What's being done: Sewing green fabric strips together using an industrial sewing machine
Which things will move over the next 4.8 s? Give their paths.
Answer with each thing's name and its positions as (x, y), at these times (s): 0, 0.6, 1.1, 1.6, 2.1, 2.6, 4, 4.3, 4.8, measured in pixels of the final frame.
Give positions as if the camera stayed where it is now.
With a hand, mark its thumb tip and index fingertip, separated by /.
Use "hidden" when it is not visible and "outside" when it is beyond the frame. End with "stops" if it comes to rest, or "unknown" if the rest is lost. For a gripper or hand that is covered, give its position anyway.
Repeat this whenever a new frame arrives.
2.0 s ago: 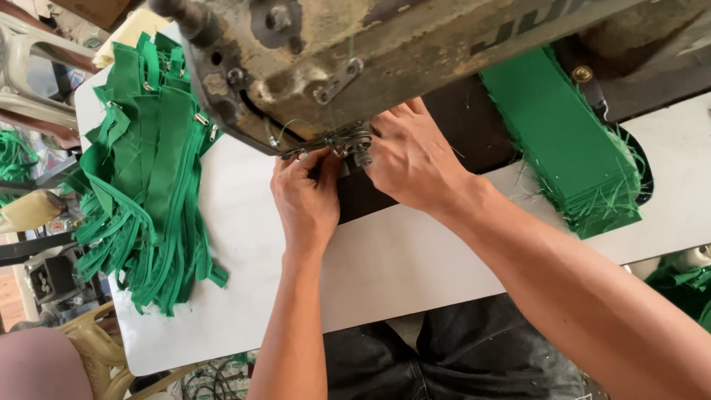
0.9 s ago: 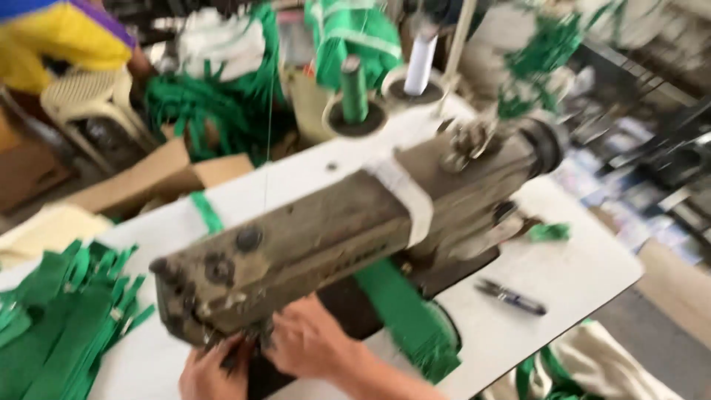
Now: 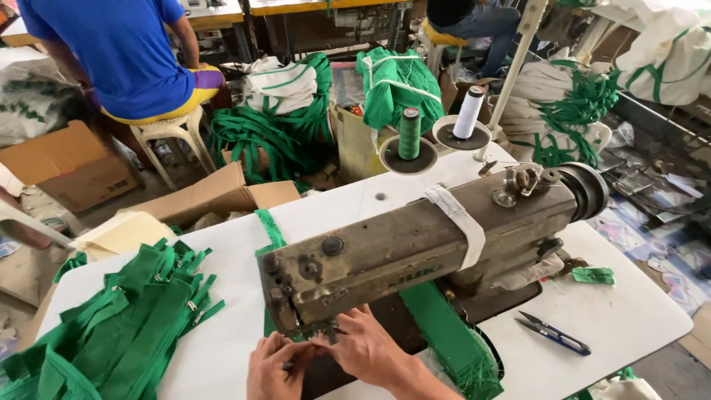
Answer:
left hand: (312, 348)/(314, 345) (314, 352)/(317, 350) (313, 351)/(315, 347) (311, 349)/(314, 345) (305, 339)/(303, 342) (306, 335)/(303, 338) stops
right hand: (320, 340)/(343, 350) (325, 343)/(320, 346) (325, 342)/(322, 343) (347, 324)/(362, 336) (354, 307)/(355, 312) (352, 310)/(352, 308) (350, 309)/(352, 308) (350, 310)/(352, 309) (352, 313)/(353, 314)

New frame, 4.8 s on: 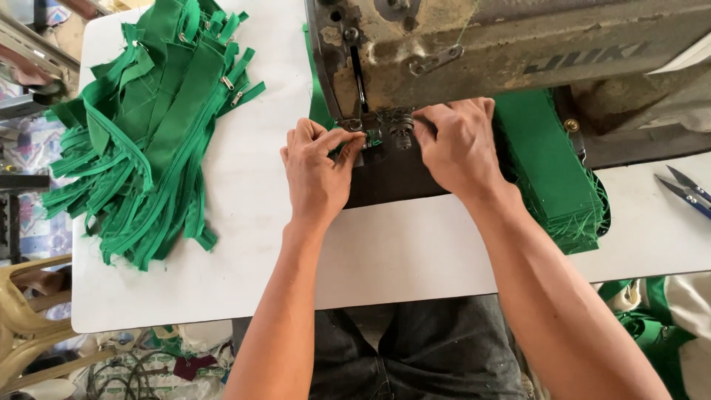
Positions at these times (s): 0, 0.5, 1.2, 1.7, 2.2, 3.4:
left hand: (360, 138)/(357, 147) (362, 140)/(360, 145) (356, 144)/(355, 140) (349, 163)/(355, 146) (354, 186)/(362, 163) (341, 189)/(353, 164)
right hand: (420, 129)/(422, 131) (382, 135)/(381, 141) (433, 129)/(429, 135) (415, 150)/(420, 140) (387, 149)/(395, 150) (662, 202)/(664, 205)

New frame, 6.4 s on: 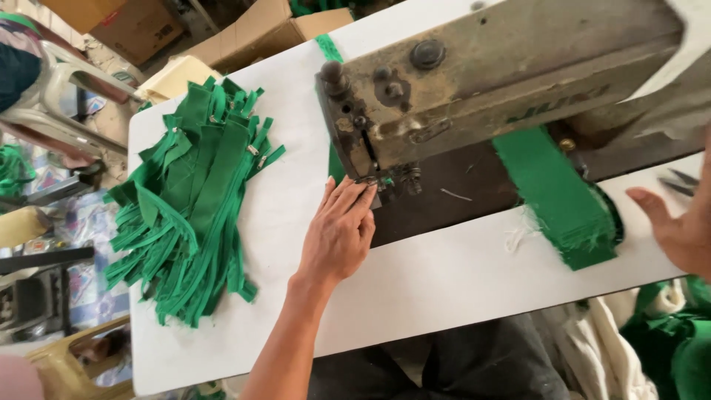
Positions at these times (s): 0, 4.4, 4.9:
green zipper strip with fabric panel: hidden (303, 259) (330, 259)
plain green fabric strip: (549, 189) (549, 189) (498, 247)
left hand: (367, 210)/(374, 186) (336, 298)/(325, 268) (330, 236)/(306, 233)

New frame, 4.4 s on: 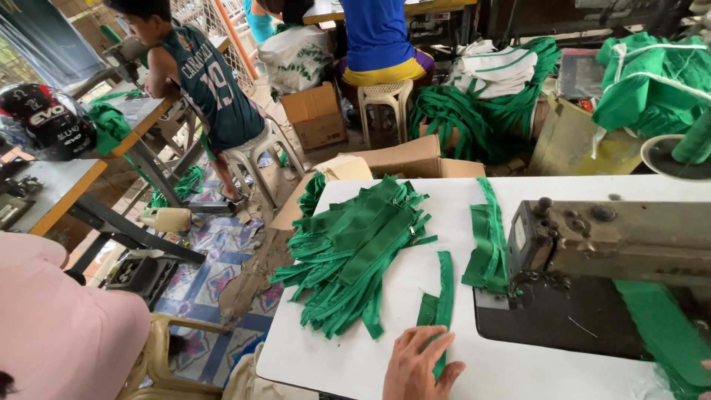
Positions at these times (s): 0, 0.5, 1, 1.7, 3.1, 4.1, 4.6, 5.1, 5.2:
green zipper strip with fabric panel: (440, 317) (440, 337) (451, 359) (473, 357) (504, 365) (500, 373) (493, 372) (511, 379) (522, 380)
plain green fabric strip: (664, 328) (623, 357) (578, 388) (516, 379) outside outside outside outside outside
left hand: (463, 357)/(451, 334) (447, 317)/(429, 306) (456, 338)/(431, 303) (474, 357)/(466, 328) (508, 376)/(488, 348) (508, 389)/(492, 378) (512, 397)/(513, 385) outside/(529, 393) outside/(532, 399)

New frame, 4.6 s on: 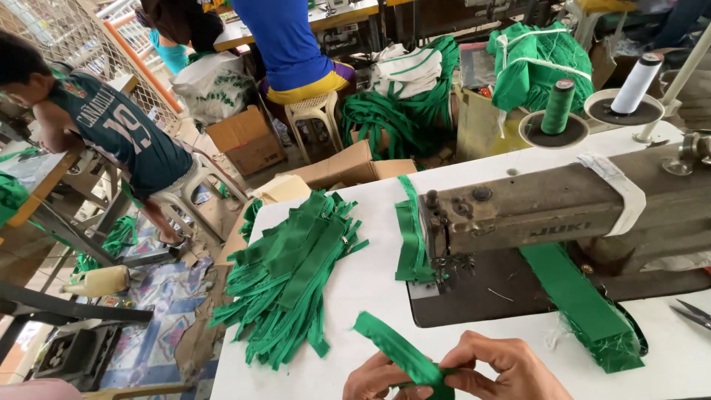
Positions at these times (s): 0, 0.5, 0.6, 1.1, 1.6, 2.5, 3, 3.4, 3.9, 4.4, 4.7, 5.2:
green zipper strip with fabric panel: (418, 364) (429, 367) (438, 366) (434, 362) (451, 371) (446, 352) (443, 355) (440, 355) (428, 368) (429, 364) (428, 358) (427, 344)
plain green fabric strip: (440, 390) (433, 390) (431, 390) (424, 390) (425, 385) (441, 391) outside outside outside outside (440, 399) (433, 376)
left hand: (432, 385)/(433, 372) (440, 396)/(442, 378) (439, 398)/(445, 383) (440, 389)/(434, 377) (451, 391)/(432, 372) (444, 369)/(434, 355) (447, 374)/(443, 366) (448, 379)/(449, 365) (421, 358)/(409, 370) (426, 353)/(422, 356) (432, 361)/(420, 372) (434, 351)/(428, 351)
right hand: (448, 373)/(439, 368) (451, 377)/(439, 366) (452, 370)/(449, 384) (448, 376)/(446, 383) (448, 386)/(436, 384) (453, 379)/(452, 376) (459, 378)/(460, 359) (459, 381)/(453, 349) outside/(456, 393) outside (444, 375)/(448, 379) (446, 367)/(450, 365)

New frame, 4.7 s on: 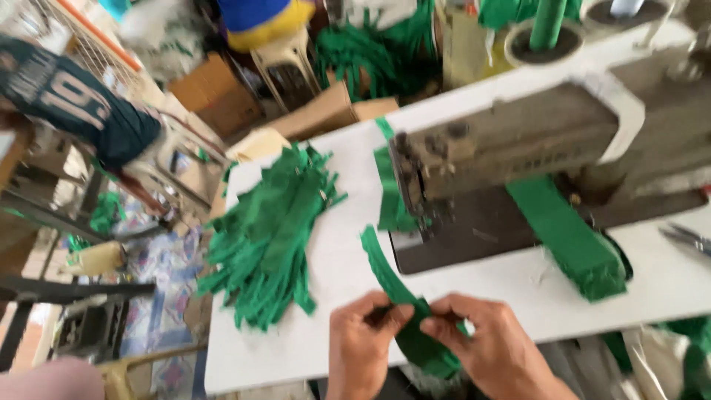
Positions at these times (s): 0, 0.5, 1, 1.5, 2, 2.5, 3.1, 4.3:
green zipper strip with fabric panel: (409, 307) (409, 292) (419, 300) (427, 303) (427, 322) (418, 307) (416, 306) (431, 306)
plain green fabric strip: (422, 344) (416, 322) (435, 345) (437, 342) (417, 347) (406, 328) (399, 334) (421, 327)
left hand: (413, 309)/(401, 321) (416, 299)/(410, 299) (421, 299)/(418, 309) (425, 291)/(429, 298) (432, 310)/(418, 287) (421, 294)/(418, 243) (424, 278)/(419, 231) (439, 282)/(416, 225)
right hand: (426, 322)/(430, 324) (430, 311)/(434, 309) (433, 310)/(433, 312) (436, 311)/(432, 286) (432, 286)/(434, 270) (425, 275)/(432, 258) (420, 268)/(430, 246) (429, 219)/(440, 204)

